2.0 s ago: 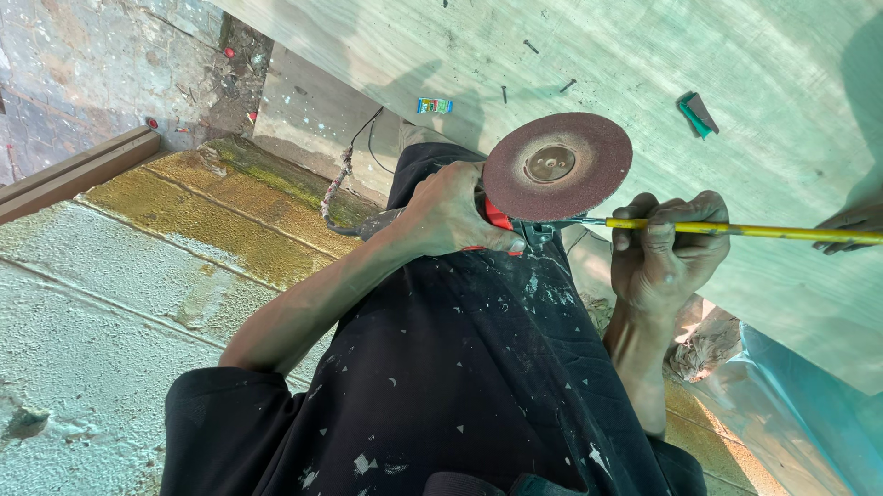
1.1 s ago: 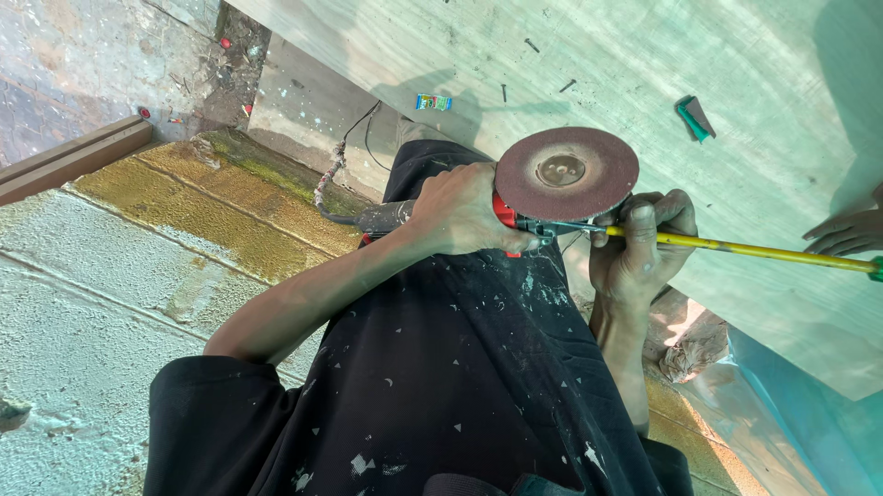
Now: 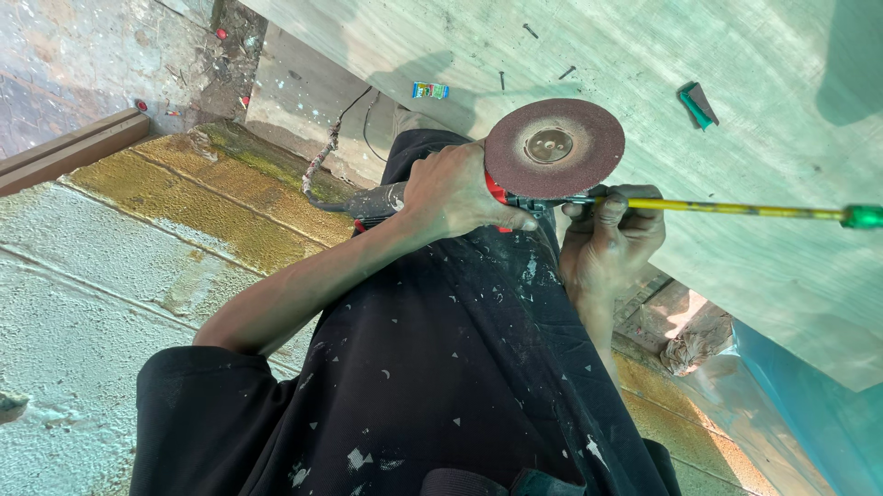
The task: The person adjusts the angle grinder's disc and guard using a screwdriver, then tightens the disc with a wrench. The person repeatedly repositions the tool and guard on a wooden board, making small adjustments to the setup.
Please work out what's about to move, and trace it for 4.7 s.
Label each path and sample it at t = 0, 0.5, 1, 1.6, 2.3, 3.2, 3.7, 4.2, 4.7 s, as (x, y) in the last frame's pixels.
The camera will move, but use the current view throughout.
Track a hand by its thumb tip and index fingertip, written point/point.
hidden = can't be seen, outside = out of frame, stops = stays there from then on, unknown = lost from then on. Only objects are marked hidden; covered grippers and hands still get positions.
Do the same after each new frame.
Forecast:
red angle grinder with blue-backed sanding disc: (497, 186) (430, 134) (461, 142) (453, 195) (405, 161) (409, 176) (466, 182) stops
long yellow screwdriver with green handle: (745, 209) (683, 88) (646, 71) stops
left hand: (526, 234)/(496, 178) (429, 96)/(460, 91) (468, 96)/(491, 121) (458, 254)/(463, 145) (387, 187)/(407, 116) (400, 245)/(396, 178) (469, 246)/(490, 171) (475, 237)/(496, 156) (481, 230)/(503, 145)
right hand: (616, 193)/(616, 190) (597, 117)/(599, 122) (527, 128)/(541, 63) (462, 180)/(472, 137) (448, 180)/(448, 129) (614, 82)/(627, 79) (539, 196)/(543, 189) (521, 204)/(527, 196) (524, 187)/(532, 189)

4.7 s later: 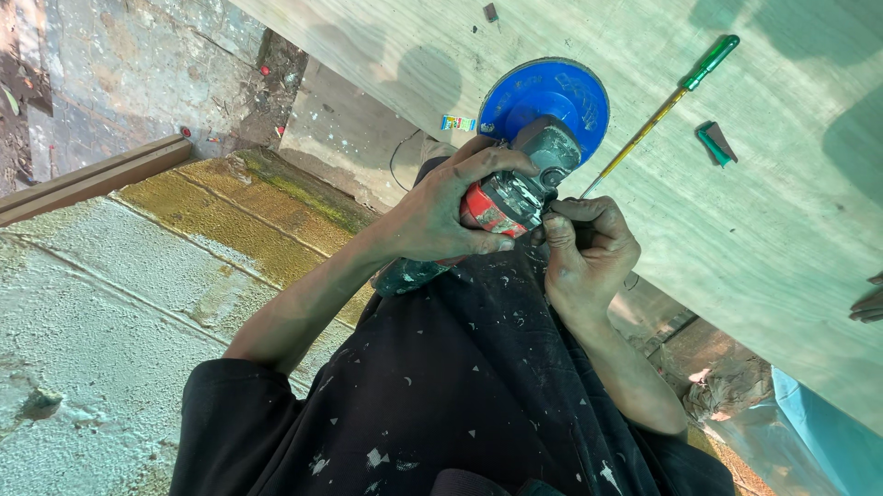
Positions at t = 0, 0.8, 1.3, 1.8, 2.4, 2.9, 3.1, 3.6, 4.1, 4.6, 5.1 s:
red angle grinder with blue-backed sanding disc: (497, 201) (498, 190) (510, 199) (508, 212) (511, 202) (509, 210) (515, 207) (510, 202) (521, 204) (508, 213) (497, 158)
left hand: (506, 250)/(531, 170) (516, 238)/(534, 145) (513, 253)/(550, 162) (512, 266)/(549, 182) (524, 239)/(541, 174) (514, 241)/(534, 187) (534, 238)/(546, 184) (531, 227)/(533, 162) (550, 231)/(547, 157) (543, 204)/(534, 145) (527, 174)/(541, 137)
right hand: (548, 211)/(556, 213) (559, 198)/(555, 197) (543, 229)/(560, 211) (542, 246)/(561, 227) (542, 244)/(561, 230) (553, 248)/(556, 235) (550, 246)/(561, 243) (544, 233)/(546, 230) (556, 238)/(565, 226) (555, 234)/(556, 212) (531, 214)/(536, 222)

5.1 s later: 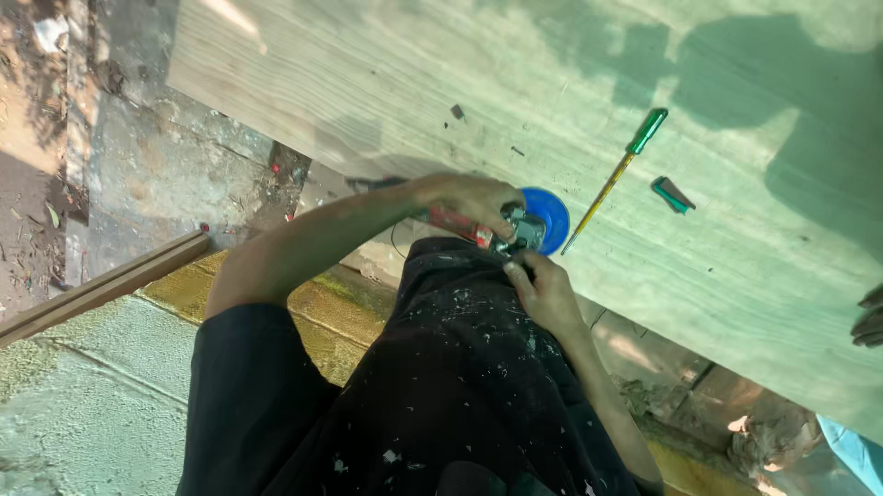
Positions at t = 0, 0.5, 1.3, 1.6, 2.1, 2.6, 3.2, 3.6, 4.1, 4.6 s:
red angle grinder with blue-backed sanding disc: (476, 227) (445, 171) (460, 157) stops
long yellow screwdriver with green handle: (615, 176) (615, 176) (583, 271) (532, 257) (529, 240) (530, 235) (531, 235) (531, 235) (530, 236) (524, 244)
left hand: (503, 239)/(514, 205) (463, 194)/(477, 176) (502, 229)/(515, 227) (486, 186)/(490, 185) (487, 186)/(489, 174) (490, 186)/(492, 175) (492, 188)/(492, 177) (491, 188)/(493, 177) (480, 179)/(475, 176) (461, 119)/(462, 128)
right hand: (512, 274)/(519, 280) (583, 236)/(583, 238) (581, 279)/(579, 274) (577, 296)/(567, 271) (571, 286)/(570, 268) (577, 285)/(577, 268) (578, 285)/(578, 268) (579, 284)/(579, 268) (575, 292)/(581, 268) (576, 288)/(564, 291)

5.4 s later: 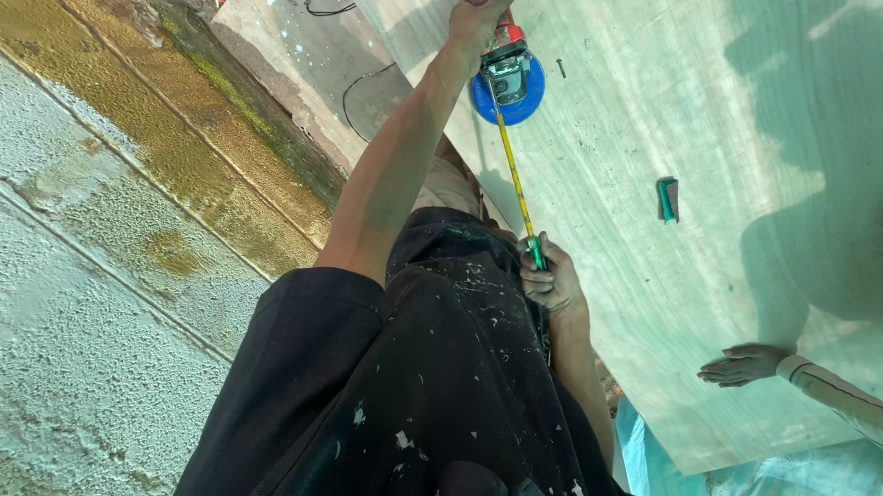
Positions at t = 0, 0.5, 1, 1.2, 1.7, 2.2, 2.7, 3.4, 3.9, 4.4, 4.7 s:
red angle grinder with blue-backed sanding disc: (502, 36) (503, 35) (500, 36) (501, 35) (500, 36) (498, 34) (499, 35) (478, 18) (468, 72) (488, 62) (496, 70)
long yellow screwdriver with green handle: (515, 174) (510, 177) (509, 176) (504, 182) (504, 178) (502, 182) (503, 176) (489, 177) (592, 91) (558, 54) (558, 69)
left hand: outside outside outside outside outside outside outside outside (447, 16)/(492, 41) (504, 56)/(505, 58) (498, 151)/(513, 76)
right hand: (544, 234)/(523, 245) (529, 245)/(515, 253) (533, 242)/(528, 242) (523, 242)/(513, 242) (525, 244)/(504, 248) (518, 244)/(506, 246) (514, 242)/(513, 238) (509, 246)/(498, 251) (510, 177)/(541, 161) (553, 138)/(573, 118) (554, 149)/(574, 122)

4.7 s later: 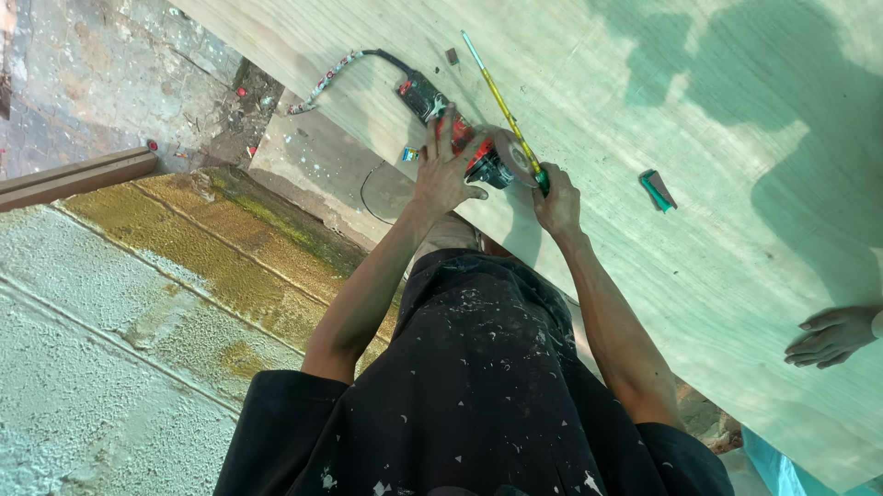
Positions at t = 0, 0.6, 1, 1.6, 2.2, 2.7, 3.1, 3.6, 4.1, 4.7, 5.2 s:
long yellow screwdriver with green handle: (508, 116) (541, 233) (540, 221) (534, 228) (540, 225) (535, 233) (529, 235) (527, 238) (529, 240) (536, 230) (537, 229)
left hand: (481, 196)/(474, 134) (488, 190)/(479, 129) (487, 170)/(478, 128) (486, 171)/(477, 128) (487, 173)/(476, 126) (488, 171)/(480, 126) (490, 174)/(483, 123) (482, 184)/(476, 126) stops
right hand: (530, 180)/(537, 152) (556, 282)/(563, 264) (563, 267)/(572, 251) (558, 268)/(558, 258) (566, 267)/(576, 267) (564, 275)/(564, 269) (568, 273)/(555, 281) (561, 277)/(552, 291) (561, 276)/(555, 284) (567, 270)/(564, 271) (563, 277)/(558, 277)

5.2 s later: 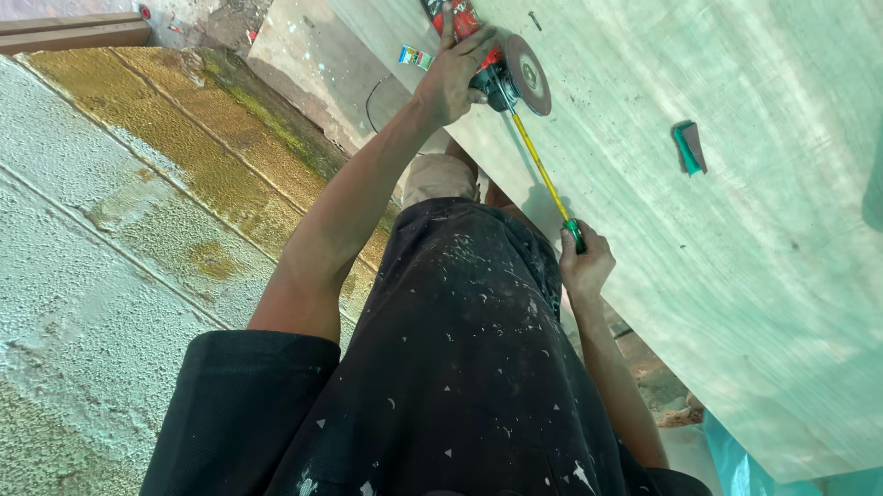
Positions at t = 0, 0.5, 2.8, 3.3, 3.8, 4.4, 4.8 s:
red angle grinder with blue-backed sanding disc: (475, 39) (473, 39) (495, 72) (492, 71) (482, 51) (469, 24) (450, 40)
long yellow screwdriver with green handle: (544, 172) (542, 172) (538, 167) (536, 166) (524, 163) (603, 163) (579, 22)
left hand: (486, 106)/(496, 30) (488, 104)/(499, 30) (477, 89)/(484, 60) (472, 93)/(473, 76) unknown
right hand: (559, 231)/(554, 230) (556, 228)/(550, 227) (570, 217)/(558, 223) (575, 218)/(558, 227) (556, 221)/(534, 231) (573, 216)/(567, 225) (502, 86)/(521, 83)

